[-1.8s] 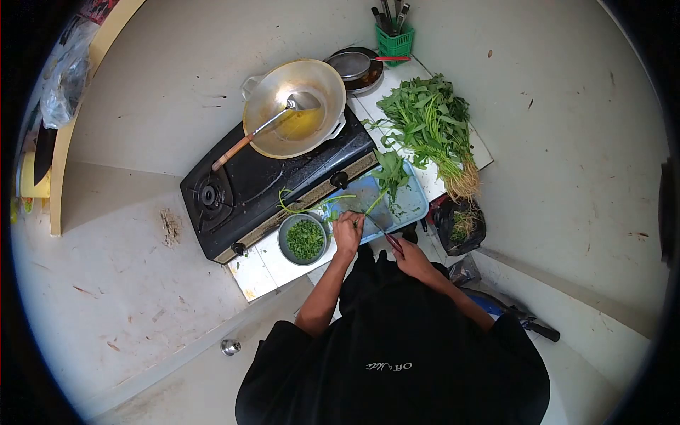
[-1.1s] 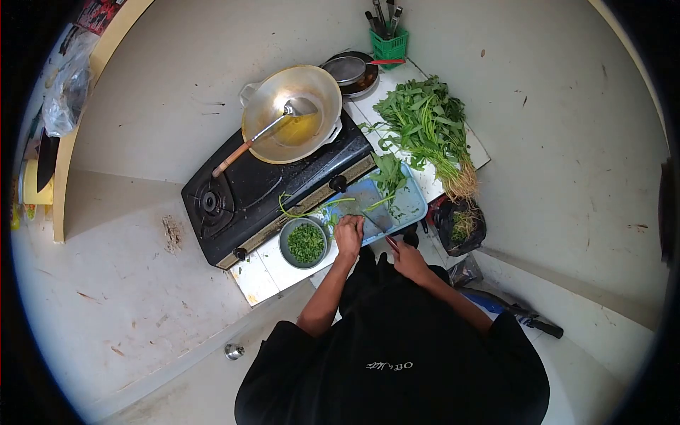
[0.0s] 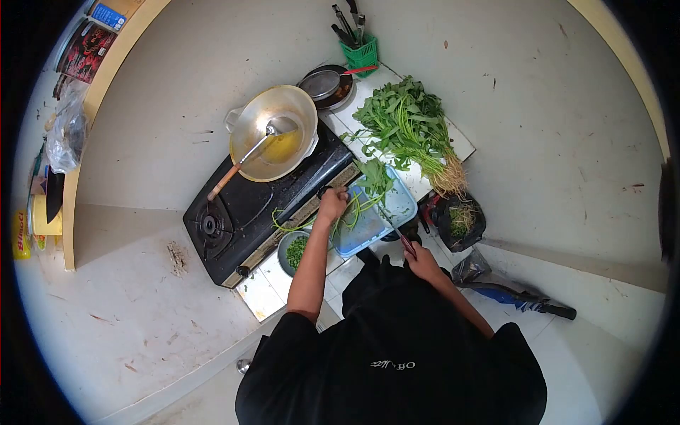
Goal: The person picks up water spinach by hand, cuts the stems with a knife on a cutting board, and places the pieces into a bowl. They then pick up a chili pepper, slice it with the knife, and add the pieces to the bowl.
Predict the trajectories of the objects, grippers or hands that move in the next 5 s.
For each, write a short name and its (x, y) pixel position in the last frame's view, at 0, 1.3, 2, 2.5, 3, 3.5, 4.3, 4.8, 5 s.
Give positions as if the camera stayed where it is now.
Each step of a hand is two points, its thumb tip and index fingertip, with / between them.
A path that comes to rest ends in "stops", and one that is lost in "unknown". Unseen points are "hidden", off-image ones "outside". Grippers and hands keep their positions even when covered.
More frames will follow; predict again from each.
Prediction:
red-handled kitchen knife: (398, 233) (399, 233) (388, 244) (379, 238) (379, 236) (397, 233) (421, 230) stops
left hand: (346, 192)/(345, 189) (356, 218)/(357, 213) (362, 232)/(362, 228) (361, 233)/(360, 232) (345, 236)/(346, 233) (356, 206)/(351, 203) (362, 211)/(359, 203) (382, 222)/(379, 215) (395, 210)/(390, 202)
right hand: (405, 250)/(408, 245) (406, 251)/(408, 244) (398, 257)/(402, 252) (392, 250)/(395, 246) (392, 249)/(393, 242) (408, 251)/(409, 246) (423, 248)/(426, 241) stops

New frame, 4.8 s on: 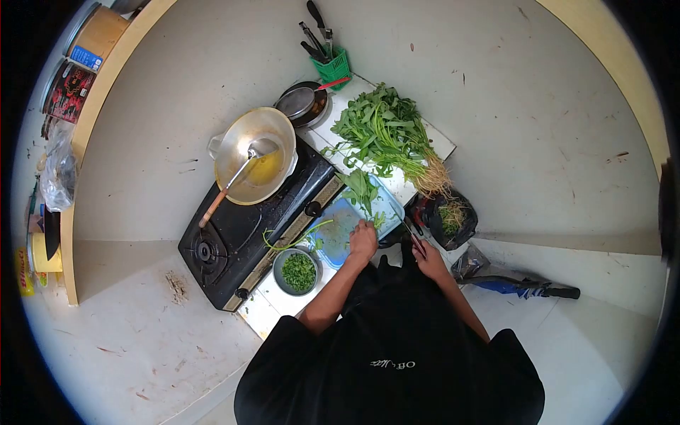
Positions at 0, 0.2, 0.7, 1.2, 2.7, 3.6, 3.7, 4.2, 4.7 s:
red-handled kitchen knife: (410, 233) (410, 233) (407, 231) (398, 229) (378, 240) (363, 250) (362, 251) (358, 252) (362, 238)
long curved water spinach stem: (296, 240) (296, 240) (295, 238) (307, 232) (338, 240) (342, 238) (342, 239) (344, 240) (342, 233)
left hand: (371, 230)/(368, 224) (382, 217)/(376, 210) (306, 236)/(305, 234) (311, 232)/(310, 231) (343, 243)/(344, 236) (332, 249)/(331, 246) (332, 247)/(332, 247) (337, 250)/(336, 248) (330, 231)/(328, 230)
right hand: (413, 249)/(416, 242) (413, 249)/(416, 242) (411, 246)/(412, 239) (402, 243)/(404, 238) (385, 249)/(390, 246) (375, 257)/(381, 254) (373, 258)/(378, 254) (368, 258)/(376, 256) (374, 250)/(376, 250)

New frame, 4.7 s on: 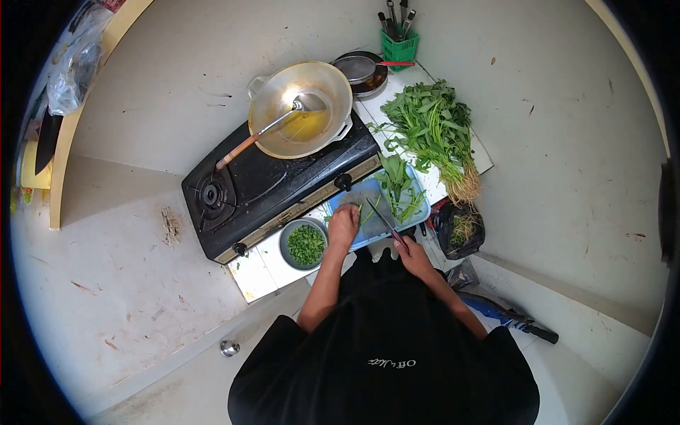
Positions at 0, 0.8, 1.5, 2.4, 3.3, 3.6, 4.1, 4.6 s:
red-handled kitchen knife: (388, 225) (389, 216) (338, 217) (332, 251) (311, 264) (314, 256) (331, 250) (339, 244)
long curved water spinach stem: (367, 215) (368, 210) (368, 210) (358, 217) (353, 221) (353, 221) (357, 218) (353, 211)
small water spinach leaf sprig: (332, 224) (332, 224) (332, 224) (332, 224) (317, 213) (349, 212) hidden hidden
left hand: (356, 209)/(354, 207) (382, 239)/(380, 224) (333, 242)/(337, 235) (347, 274)/(344, 264) (323, 285)/(322, 277) (323, 276)/(322, 268) (339, 273)/(338, 264) (346, 265)/(345, 260)
right hand: (396, 241)/(397, 241) (379, 226)/(379, 214) (401, 209)/(402, 203) (371, 212)/(364, 211) (327, 206)/(325, 207) (357, 202)/(355, 202) (365, 215)/(358, 209) (362, 210)/(351, 207)

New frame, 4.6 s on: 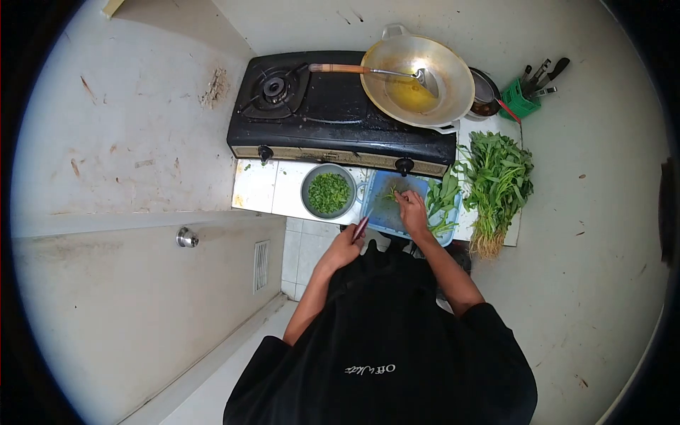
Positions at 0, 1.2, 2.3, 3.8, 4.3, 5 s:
red-handled kitchen knife: (368, 216) (375, 210) (376, 212) (378, 213) (377, 213) (382, 210)
left hand: (360, 238)/(361, 232) (371, 223)/(363, 229) stops

